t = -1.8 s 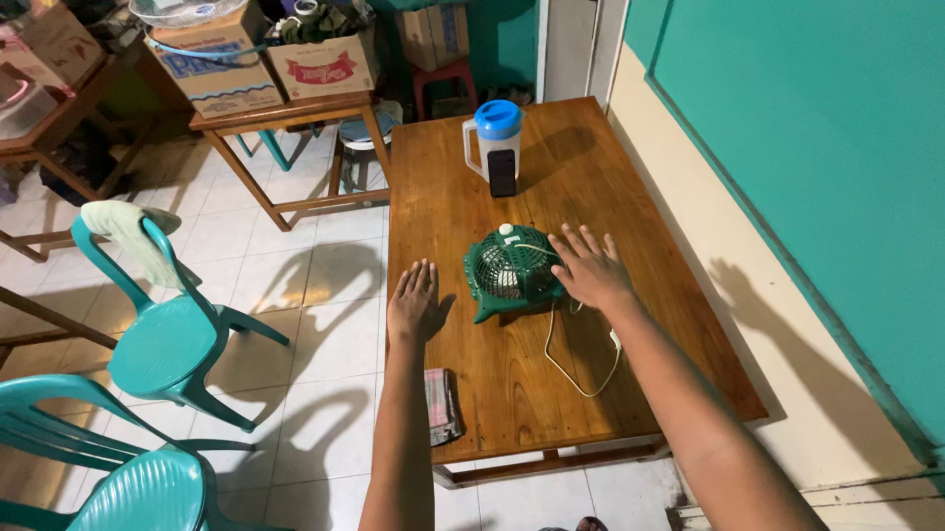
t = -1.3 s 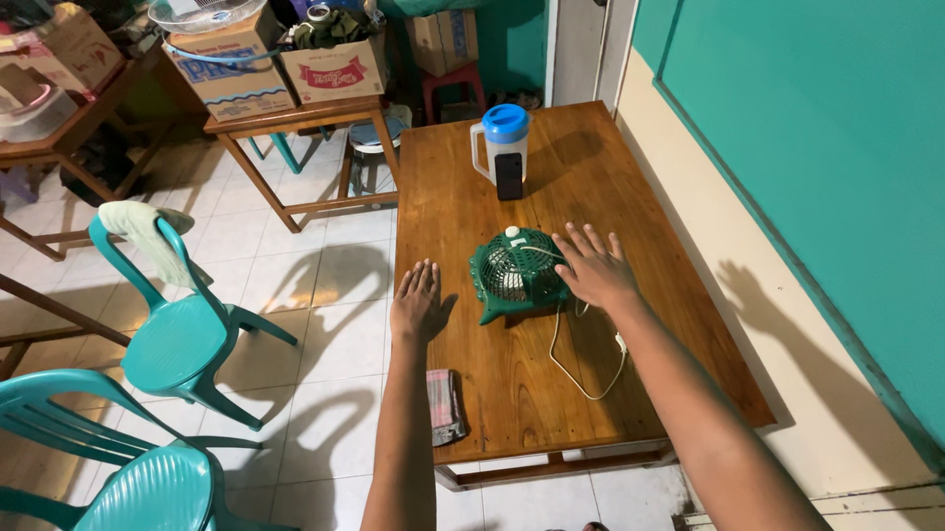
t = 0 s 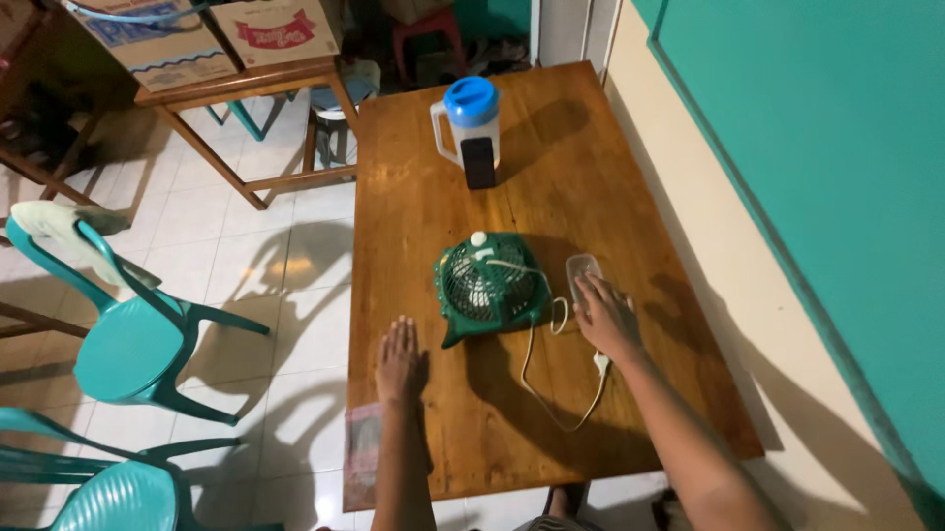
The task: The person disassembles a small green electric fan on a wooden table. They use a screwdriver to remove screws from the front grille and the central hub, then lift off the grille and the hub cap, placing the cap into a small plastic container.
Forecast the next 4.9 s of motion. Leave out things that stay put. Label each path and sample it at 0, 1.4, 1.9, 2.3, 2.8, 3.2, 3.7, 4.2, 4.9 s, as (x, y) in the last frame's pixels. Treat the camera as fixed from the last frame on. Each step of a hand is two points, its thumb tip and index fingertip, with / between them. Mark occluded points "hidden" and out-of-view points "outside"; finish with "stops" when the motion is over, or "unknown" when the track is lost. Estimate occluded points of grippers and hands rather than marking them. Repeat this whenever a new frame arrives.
small green electric fan: (490, 285) (492, 269) (493, 299) (493, 301) (490, 301) (496, 300) (489, 315) (492, 328) (502, 330)
small clear plastic container: (585, 276) (585, 276) (585, 276) (585, 276) (585, 276) (601, 266) (561, 237) (493, 226) (497, 234)
dark-handled screwdriver: hidden (637, 313) (610, 349) (606, 363) (608, 339) (625, 292) (594, 247) (601, 290) (613, 367)
left hand: (427, 352)/(410, 321) (460, 336)/(464, 335) (458, 363)/(459, 360) (476, 387)/(473, 396) (434, 325)/(426, 323) (466, 349)/(454, 345) (478, 385)/(459, 364) (489, 396)/(467, 383) (461, 373)/(451, 356)
right hand: (579, 307)/(581, 280) (613, 311)/(630, 314) (590, 350)/(604, 340) (582, 358)/(594, 361) (597, 332)/(601, 321) (608, 294)/(610, 296) (585, 244)/(585, 230) (519, 216)/(513, 205) (632, 337)/(618, 349)

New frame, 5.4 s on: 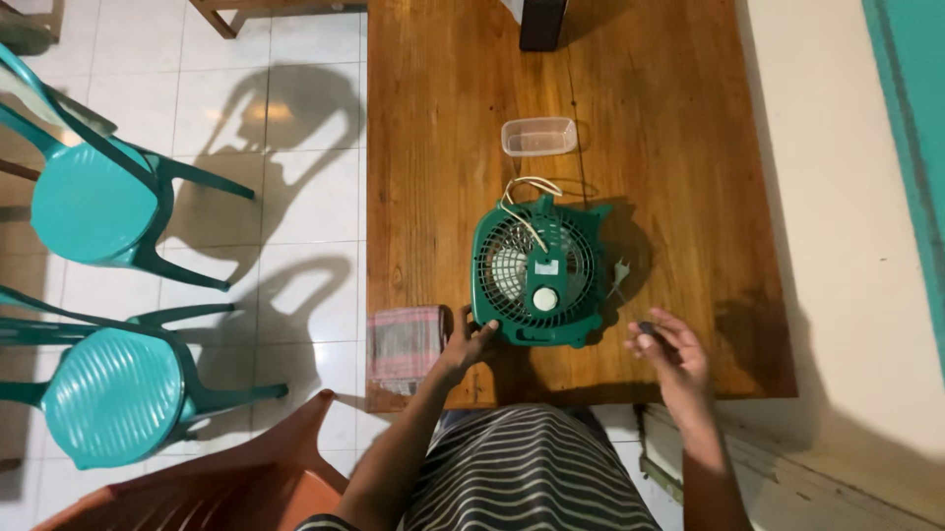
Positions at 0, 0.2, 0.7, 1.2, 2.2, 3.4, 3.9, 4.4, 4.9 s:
dark-handled screwdriver: (651, 332) (620, 308) (605, 320) (562, 346) (527, 336) (517, 323) (508, 324) (597, 235) (601, 289)
left hand: (493, 318)/(476, 301) (497, 323)/(476, 308) (495, 338)/(489, 333) (509, 335)/(506, 336) (512, 336)/(509, 329) (530, 333)/(505, 313) (514, 338)/(473, 302) (483, 312)/(457, 285) (472, 311)/(449, 288)
right hand: (645, 336)/(651, 310) (635, 331)/(627, 310) (620, 334)/(608, 319) (568, 358)/(568, 342) (529, 343)/(535, 339) (523, 333)/(525, 319) (504, 336)/(503, 315) (613, 249)/(607, 233) (612, 303)/(607, 286)

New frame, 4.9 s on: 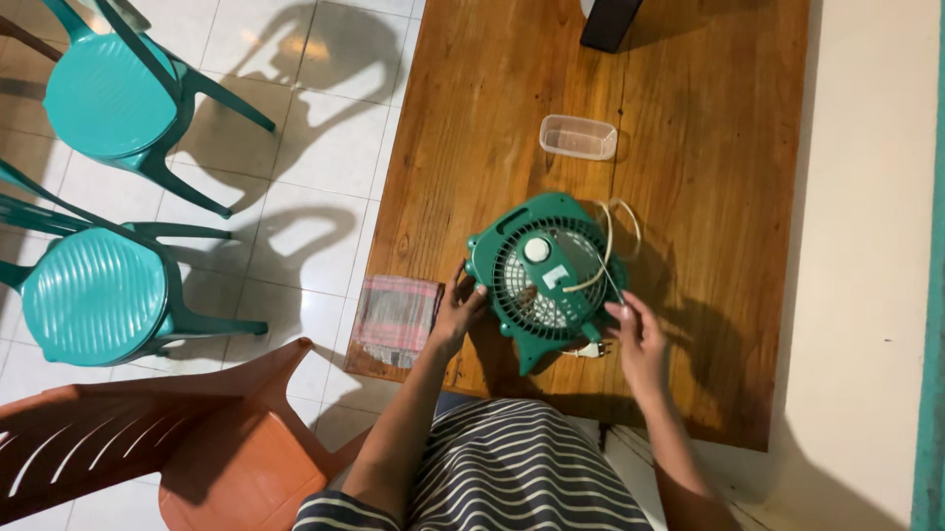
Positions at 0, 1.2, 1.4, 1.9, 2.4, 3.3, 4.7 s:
small green electric fan: (546, 280) (557, 297) stops
dark-handled screwdriver: (617, 295) (515, 239) (505, 241) (495, 246) (482, 250) stops
left hand: (483, 289)/(463, 263) (495, 306)/(490, 286) (495, 306)/(491, 285) (498, 307)/(492, 286) (492, 303)/(481, 279) (485, 290)/(483, 271) (487, 292)/(484, 269)
right hand: (626, 312)/(624, 294) (509, 242)/(515, 233) (501, 245)/(510, 239) (492, 250)/(507, 244) (479, 256)/(484, 248) (483, 268)/(471, 249) (490, 264)/(482, 250)

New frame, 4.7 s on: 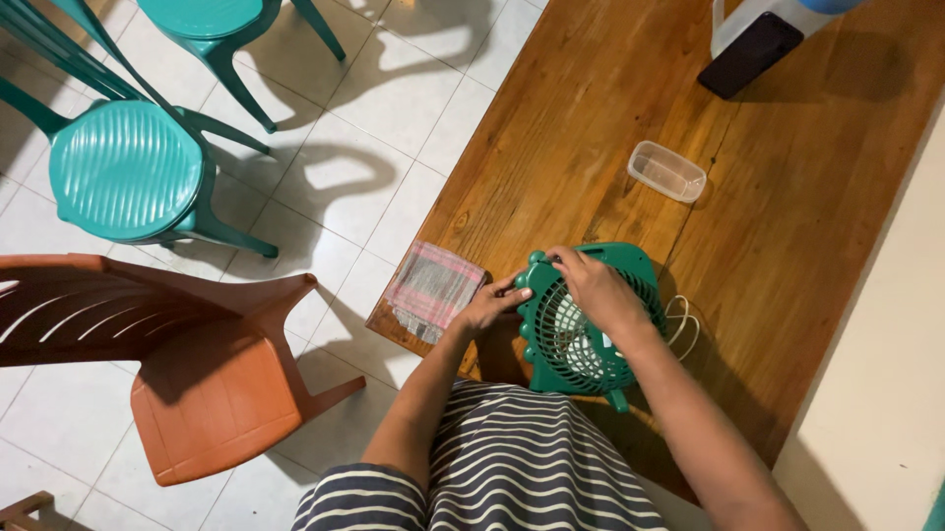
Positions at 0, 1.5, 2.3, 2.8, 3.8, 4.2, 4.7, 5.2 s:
dark-handled screwdriver: (551, 260) (551, 259) (552, 256) (539, 272) (581, 282) (645, 255) (649, 261) (624, 249)
left hand: (527, 292)/(528, 269) (529, 290)/(529, 267) (532, 290)/(534, 265) (536, 293)/(537, 269) (519, 290)/(532, 285) (518, 294)/(526, 288) (561, 247)/(558, 233) (561, 252)/(563, 246)
right hand: (557, 269)/(553, 253) (554, 271)/(551, 252) (569, 272)/(554, 247) (558, 289)/(536, 268) (575, 293)/(576, 272) (656, 262)/(657, 251) (663, 272)/(658, 259) (622, 252)/(624, 247)

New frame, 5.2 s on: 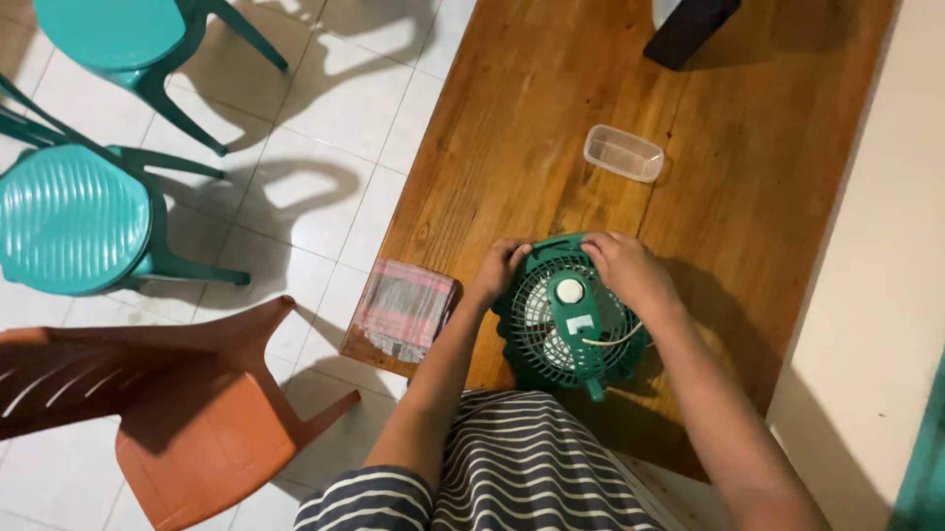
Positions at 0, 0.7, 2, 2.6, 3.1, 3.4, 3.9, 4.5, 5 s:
dark-handled screwdriver: (588, 243) (565, 240) (559, 237) (554, 245) (575, 251) (562, 251) (570, 250) stops
right hand: (586, 247)/(588, 240) (562, 245)/(574, 245) (557, 248)/(550, 225) (552, 255)/(545, 231) (570, 260)/(573, 234) (564, 259)/(562, 237) (566, 252)/(570, 243) (567, 255)/(572, 227) (572, 252)/(573, 238)

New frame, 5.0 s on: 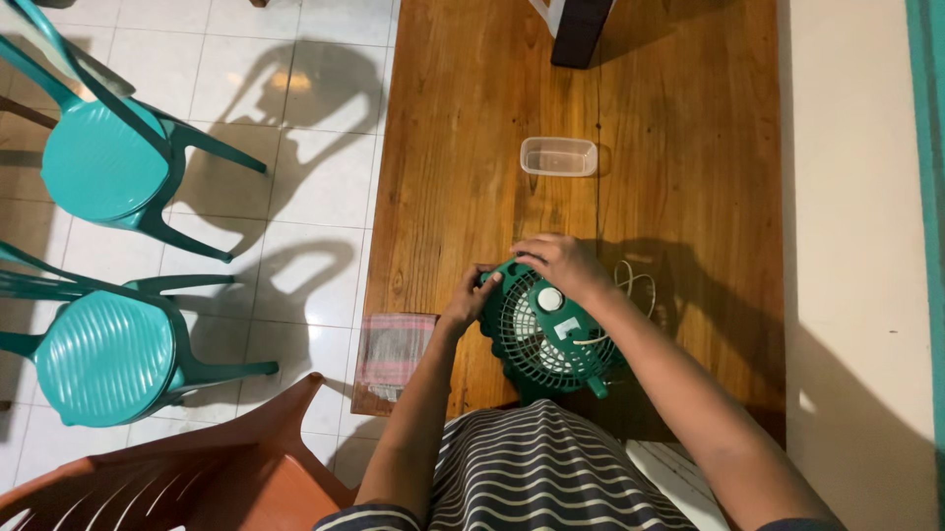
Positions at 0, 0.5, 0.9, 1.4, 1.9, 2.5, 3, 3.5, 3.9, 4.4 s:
small green electric fan: (552, 323) (551, 321) (542, 315) (558, 285) stops
dark-handled screwdriver: (520, 255) (524, 248) (529, 247) (517, 240) (501, 241) stops
right hand: (520, 260)/(517, 247) (521, 255)/(517, 239) (522, 256)/(521, 237) (513, 249)/(514, 235) (501, 249)/(496, 235) (499, 245)/(495, 233) (502, 247)/(491, 234) stops

